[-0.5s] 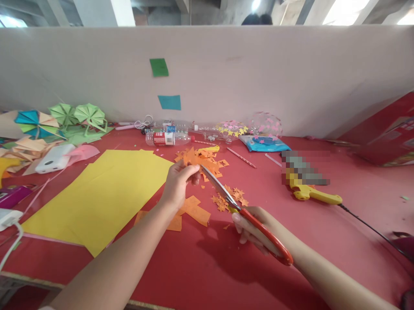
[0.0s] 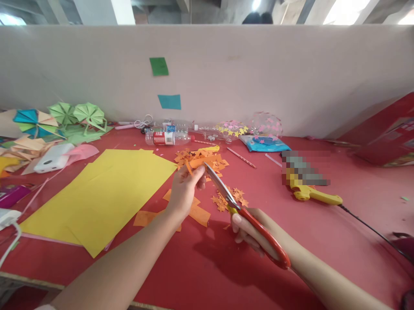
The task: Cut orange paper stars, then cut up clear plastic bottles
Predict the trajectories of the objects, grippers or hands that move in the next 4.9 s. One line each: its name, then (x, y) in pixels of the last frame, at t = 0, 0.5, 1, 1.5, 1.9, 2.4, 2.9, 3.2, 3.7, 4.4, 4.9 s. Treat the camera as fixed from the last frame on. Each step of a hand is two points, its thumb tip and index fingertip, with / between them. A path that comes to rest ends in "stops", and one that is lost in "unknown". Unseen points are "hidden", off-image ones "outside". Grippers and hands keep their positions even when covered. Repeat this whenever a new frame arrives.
small orange paper piece cut into a star: (195, 164) (193, 168) (193, 168) (195, 164) (193, 160) (195, 159) (197, 160) (202, 159) stops
left hand: (204, 167)/(204, 175) (207, 167)/(206, 179) (208, 168)/(206, 177) (205, 168)/(205, 177) (200, 166)/(196, 172) (198, 168)/(194, 174) (198, 168)/(196, 175) (205, 169)/(205, 178) (201, 166)/(201, 173) stops

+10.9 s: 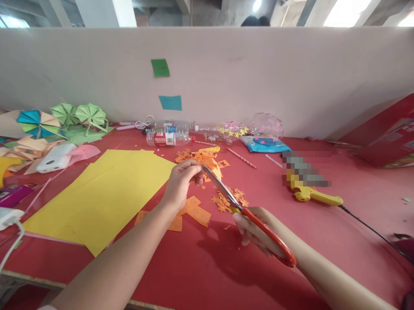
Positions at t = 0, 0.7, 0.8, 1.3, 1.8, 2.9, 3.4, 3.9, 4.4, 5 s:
red and yellow scissors: (242, 209) (241, 209) (241, 208) (241, 208) (242, 208) (243, 205) (256, 190) (263, 182) (277, 176) (279, 176)
small orange paper piece cut into a star: (202, 164) (202, 162) (203, 162) (203, 165) (204, 165) (204, 168) (222, 191) hidden hidden hidden
left hand: (200, 167)/(201, 175) (200, 167)/(200, 172) (201, 168)/(201, 173) (204, 170)/(204, 177) (204, 170)/(204, 176) (205, 169)/(204, 176) (220, 193)/(223, 196) (208, 177)/(203, 188) (192, 167)/(189, 177) (181, 167)/(181, 161)
right hand: (226, 217)/(244, 232) (228, 214)/(241, 230) (228, 214)/(240, 231) (227, 215)/(239, 230) (225, 216)/(242, 231) (228, 211)/(242, 227) (242, 189)/(249, 209) (253, 181)/(251, 200) (266, 174)/(261, 188) (267, 174)/(263, 186)

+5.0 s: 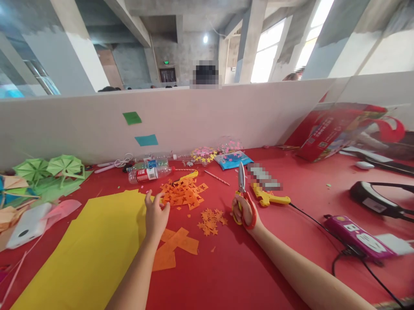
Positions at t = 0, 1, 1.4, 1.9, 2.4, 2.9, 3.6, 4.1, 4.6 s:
orange paper strips: (173, 245) (173, 245) (173, 245) (173, 245) (173, 245) (173, 245) (173, 250) (161, 260) (189, 214)
left hand: (166, 203)/(166, 197) (183, 218)/(185, 217) (189, 202)/(189, 197) (187, 216)/(191, 214) (180, 202)/(186, 205) (168, 264)/(174, 233) (161, 259)/(160, 252) (161, 261)/(159, 261) (190, 211)/(191, 211)
right hand: (236, 194)/(235, 205) (236, 194)/(236, 205) (237, 194)/(236, 204) (236, 194)/(236, 203) (236, 194)/(236, 204) (235, 193)/(236, 204) (236, 194)/(235, 203) (234, 197)/(238, 205) (240, 192)/(244, 201)

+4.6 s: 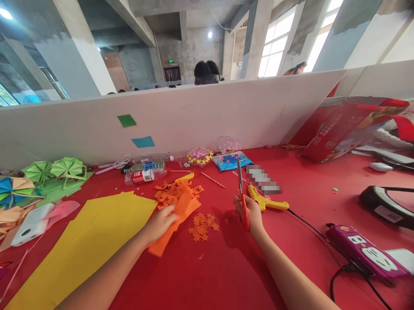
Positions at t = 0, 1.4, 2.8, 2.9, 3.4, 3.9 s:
red and yellow scissors: (242, 195) (235, 197) (232, 204) (229, 204) (240, 206) (240, 206)
orange paper strips: (178, 218) (222, 195) stops
clear plastic bottle with red label: (144, 177) (144, 177) (144, 177) (144, 177) (139, 181) (159, 194)
red bottle cap: (168, 171) (168, 171) (168, 171) (168, 171) (163, 174) (179, 182)
left hand: (179, 215)/(182, 214) (184, 200)/(184, 184) (177, 211)/(179, 203) (176, 210)/(178, 201) (149, 181)/(152, 172) (155, 207)/(150, 188)
right hand: (233, 196)/(237, 205) (228, 200)/(238, 208) (237, 209)/(239, 205) (232, 204)/(233, 204) (220, 209)/(219, 213) (217, 209)/(216, 209)

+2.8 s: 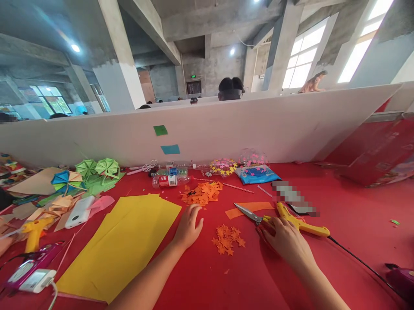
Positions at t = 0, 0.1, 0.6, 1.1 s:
red and yellow scissors: (259, 220) (257, 220) (270, 223) (270, 223)
clear plastic bottle with red label: (169, 181) (169, 181) (165, 184) (189, 199)
red bottle cap: (189, 179) (189, 179) (185, 180) (205, 190)
left hand: (200, 219)/(202, 210) (199, 217)/(202, 209) (173, 185)/(177, 177) (184, 211)/(181, 192)
right hand: (264, 226)/(266, 223) (260, 220)/(261, 220) (247, 223)/(245, 228) (245, 222)/(243, 223)

